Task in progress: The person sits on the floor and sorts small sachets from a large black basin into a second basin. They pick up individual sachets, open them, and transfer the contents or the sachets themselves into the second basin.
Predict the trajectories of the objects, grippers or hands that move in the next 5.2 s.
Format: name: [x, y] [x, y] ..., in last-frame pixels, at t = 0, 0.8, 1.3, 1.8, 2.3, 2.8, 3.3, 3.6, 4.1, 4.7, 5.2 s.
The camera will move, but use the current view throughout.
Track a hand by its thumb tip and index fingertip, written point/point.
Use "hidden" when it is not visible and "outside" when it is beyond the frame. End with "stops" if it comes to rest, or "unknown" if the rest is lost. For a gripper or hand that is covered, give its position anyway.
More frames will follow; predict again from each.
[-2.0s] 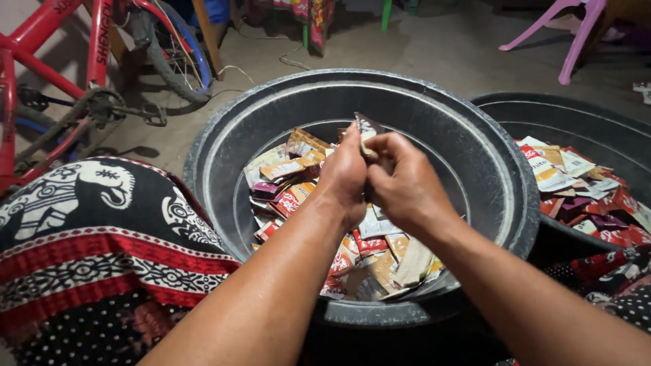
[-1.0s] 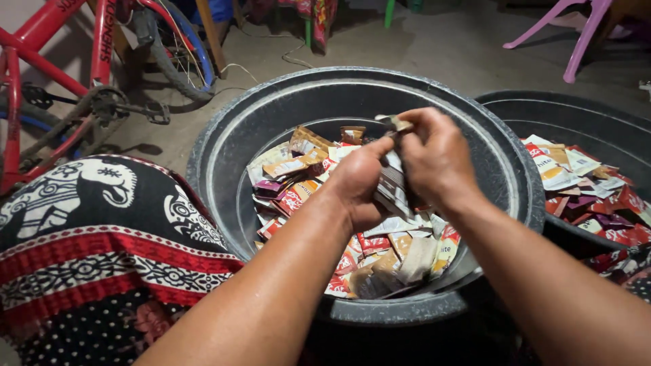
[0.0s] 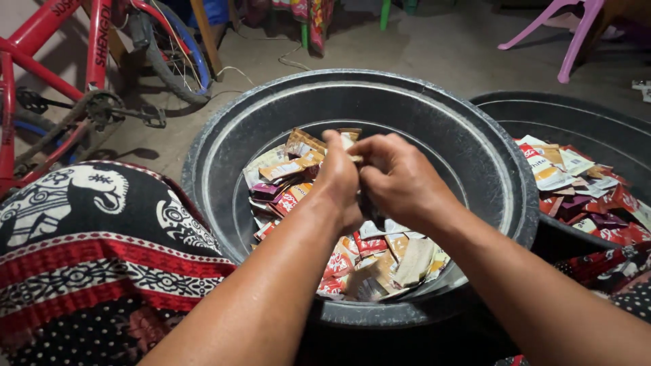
dark brown sachet: [368, 198] [356, 157] [377, 173] [386, 165] [497, 124] hidden hidden hidden hidden hidden hidden
small off-white wiping cloth: [354, 153] [360, 149] [409, 178] [381, 247] [381, 247] [381, 247] [390, 242] [394, 245] [407, 182] [403, 139] [387, 138]
red and cream coffee sachet: hidden hidden hidden hidden hidden hidden [392, 192] [392, 192] [400, 207] [392, 170] [384, 183]
left hand: [329, 131]/[388, 154] [349, 136]/[373, 139] [365, 151]/[377, 156] [361, 139]/[372, 148] [423, 127]/[438, 134] [391, 174]/[399, 183] [384, 217]/[386, 193] [379, 208]/[382, 201] [398, 204]/[390, 215] [390, 135]/[403, 145] [388, 137]/[414, 140]
right hand: [364, 166]/[351, 152] [379, 174]/[365, 157] [410, 175]/[405, 171] [406, 168]/[394, 172] [501, 132]/[488, 134] [428, 182]/[424, 177] [390, 252]/[376, 244] [384, 260]/[377, 252] [417, 195]/[423, 185] [398, 142]/[396, 142] [382, 134]/[391, 135]

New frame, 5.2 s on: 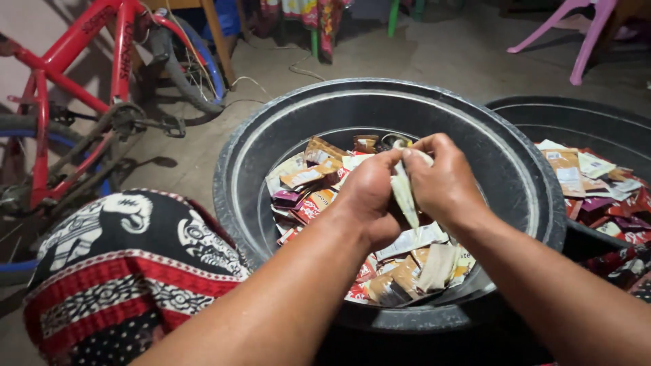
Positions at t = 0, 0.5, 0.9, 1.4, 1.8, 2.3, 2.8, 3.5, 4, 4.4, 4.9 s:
small off-white wiping cloth: [409, 153] [409, 166] [401, 173] [403, 171] [398, 172] [396, 166] [414, 168] [386, 187] [375, 176] [408, 149] [403, 141]
red and cream coffee sachet: [404, 195] [396, 195] [383, 173] [383, 170] [382, 170] [382, 167] [394, 175] [375, 166] [377, 157] [400, 187] [400, 188]
left hand: [406, 147]/[433, 151] [390, 155]/[414, 159] [375, 149]/[398, 151] [373, 144]/[392, 145] [370, 140]/[392, 143] [372, 138]/[396, 142] [382, 147]/[406, 149] [361, 146]/[382, 143] [364, 143]/[393, 147] [398, 140]/[430, 145] [386, 144]/[427, 151]
right hand: [401, 146]/[409, 145] [400, 157]/[407, 157] [389, 167]/[391, 166] [389, 163]/[392, 163] [389, 169]/[391, 169] [389, 161]/[391, 161] [399, 156]/[404, 154] [385, 181]/[387, 181] [381, 172]/[381, 169] [408, 148]/[411, 145] [404, 148]/[405, 146]

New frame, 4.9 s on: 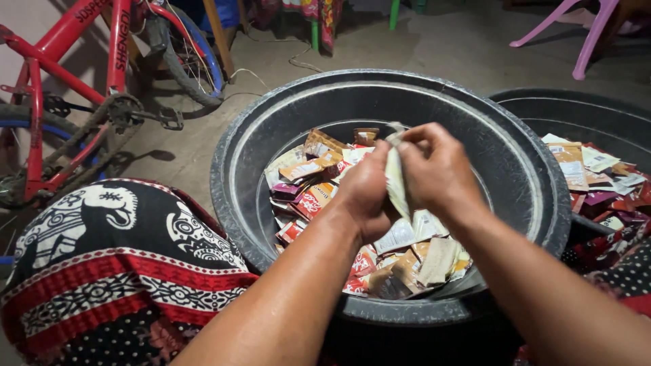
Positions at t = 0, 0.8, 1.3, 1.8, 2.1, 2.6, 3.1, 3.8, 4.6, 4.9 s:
small off-white wiping cloth: [399, 135] [390, 172] [369, 163] [402, 127] [383, 155] [386, 149] [370, 175] [367, 174] [384, 175] [392, 141]
red and cream coffee sachet: [397, 183] [369, 157] [366, 145] [393, 177] [383, 187] [385, 166] [367, 153] [362, 144] [380, 155] [387, 181]
left hand: [383, 139]/[424, 146] [369, 166]/[368, 148] [354, 129]/[383, 133] [381, 146]/[404, 128] [379, 137]/[414, 141] [379, 142]/[402, 140] [356, 138]/[379, 138] [344, 135]/[379, 136] [370, 135]/[396, 139] [385, 139]/[417, 143]
right hand: [401, 142]/[402, 141] [394, 161]/[385, 159] [378, 168]/[378, 164] [403, 134]/[405, 127] [388, 145]/[391, 139] [395, 159]/[397, 154] [379, 180]/[377, 175] [370, 177]/[370, 172] [390, 171]/[391, 165] [395, 150]/[394, 145]

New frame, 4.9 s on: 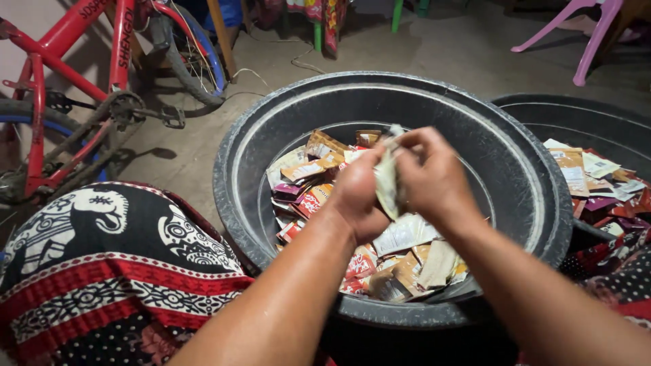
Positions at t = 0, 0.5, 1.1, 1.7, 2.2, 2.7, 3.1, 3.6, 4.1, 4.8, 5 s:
small off-white wiping cloth: [393, 140] [410, 137] [402, 163] [426, 244] [425, 260] [419, 247] [414, 236] [407, 224] [400, 236] [418, 182] [460, 157]
red and cream coffee sachet: [387, 181] [398, 186] [384, 172] [384, 174] [471, 184] [578, 166] [590, 181] [607, 204] stops
red and cream coffee sachet: [405, 234] [405, 234] [405, 234] [405, 234] [405, 234] [405, 234] [405, 234] [385, 236] [390, 240] [410, 146] [454, 182]
left hand: [386, 138]/[418, 142] [399, 143]/[426, 155] [378, 149]/[400, 143] [363, 154]/[389, 153] [419, 142]/[429, 142] [522, 143]/[528, 148] [517, 144]/[525, 150] [387, 215]/[385, 219] [390, 242]/[379, 235] [401, 137]/[429, 149] [450, 150]/[469, 158]
right hand: [396, 149]/[394, 144] [410, 137]/[406, 131] [404, 161]/[401, 154] [427, 201]/[423, 201] [479, 184]/[466, 186] [596, 160]/[572, 164] [571, 172]/[561, 170] [401, 227]/[403, 215] [399, 238]/[397, 240] [407, 181]/[406, 171] [449, 153]/[453, 148]

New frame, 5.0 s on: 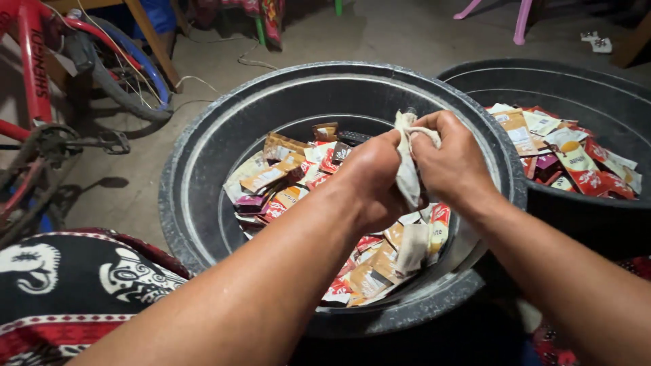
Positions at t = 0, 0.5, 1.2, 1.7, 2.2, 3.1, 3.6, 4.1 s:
small off-white wiping cloth: [419, 133] [416, 144] [400, 150] [397, 154] [427, 120] [418, 141] [412, 151] [408, 153]
red and cream coffee sachet: [407, 168] [400, 159] [386, 145] [385, 148] [409, 177] [399, 163] [384, 149] [392, 152]
left hand: [411, 127]/[430, 132] [387, 130]/[411, 131] [365, 118]/[409, 127] [367, 109]/[407, 119] [414, 129]/[444, 142] [392, 134]/[411, 119] [381, 128]/[397, 114] [383, 137]/[405, 141]
right hand: [409, 130]/[413, 124] [402, 139]/[407, 133] [396, 157]/[396, 145] [392, 159]/[387, 147] [423, 126]/[421, 118] [410, 142]/[411, 132] [406, 153]/[404, 146] [403, 154]/[398, 149]

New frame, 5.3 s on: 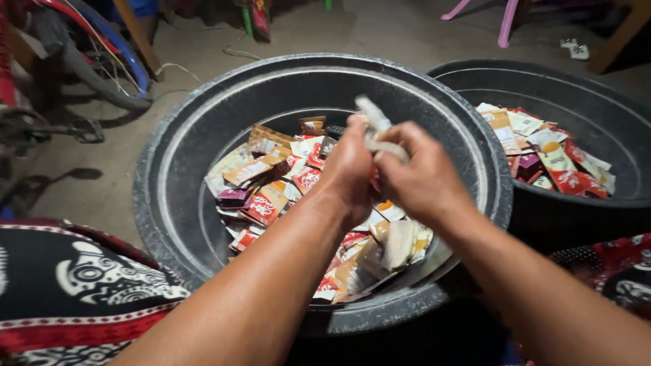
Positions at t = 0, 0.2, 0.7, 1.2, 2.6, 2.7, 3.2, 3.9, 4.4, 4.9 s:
small off-white wiping cloth: [387, 148] [408, 133] [406, 130] [396, 137] [373, 161] [379, 156] [423, 121] [374, 162] [397, 164] [398, 146]
red and cream coffee sachet: [373, 137] [397, 171] [392, 173] [385, 170] [354, 128] [358, 129] [407, 166] [363, 129] [378, 139] [370, 140]
left hand: [357, 119]/[391, 139] [380, 118]/[422, 143] [375, 117]/[421, 137] [375, 116]/[419, 140] [345, 113]/[368, 111] [347, 115]/[370, 112] [413, 155]/[430, 119] [350, 119]/[379, 120] [369, 141]/[370, 131] [361, 124]/[384, 125]
right hand: [379, 154]/[376, 145] [403, 138]/[403, 130] [396, 119]/[401, 115] [386, 136]/[387, 129] [366, 160]/[364, 159] [366, 159]/[366, 156] [414, 112]/[416, 105] [367, 170]/[365, 164] [393, 146]/[384, 147] [386, 146]/[388, 141]

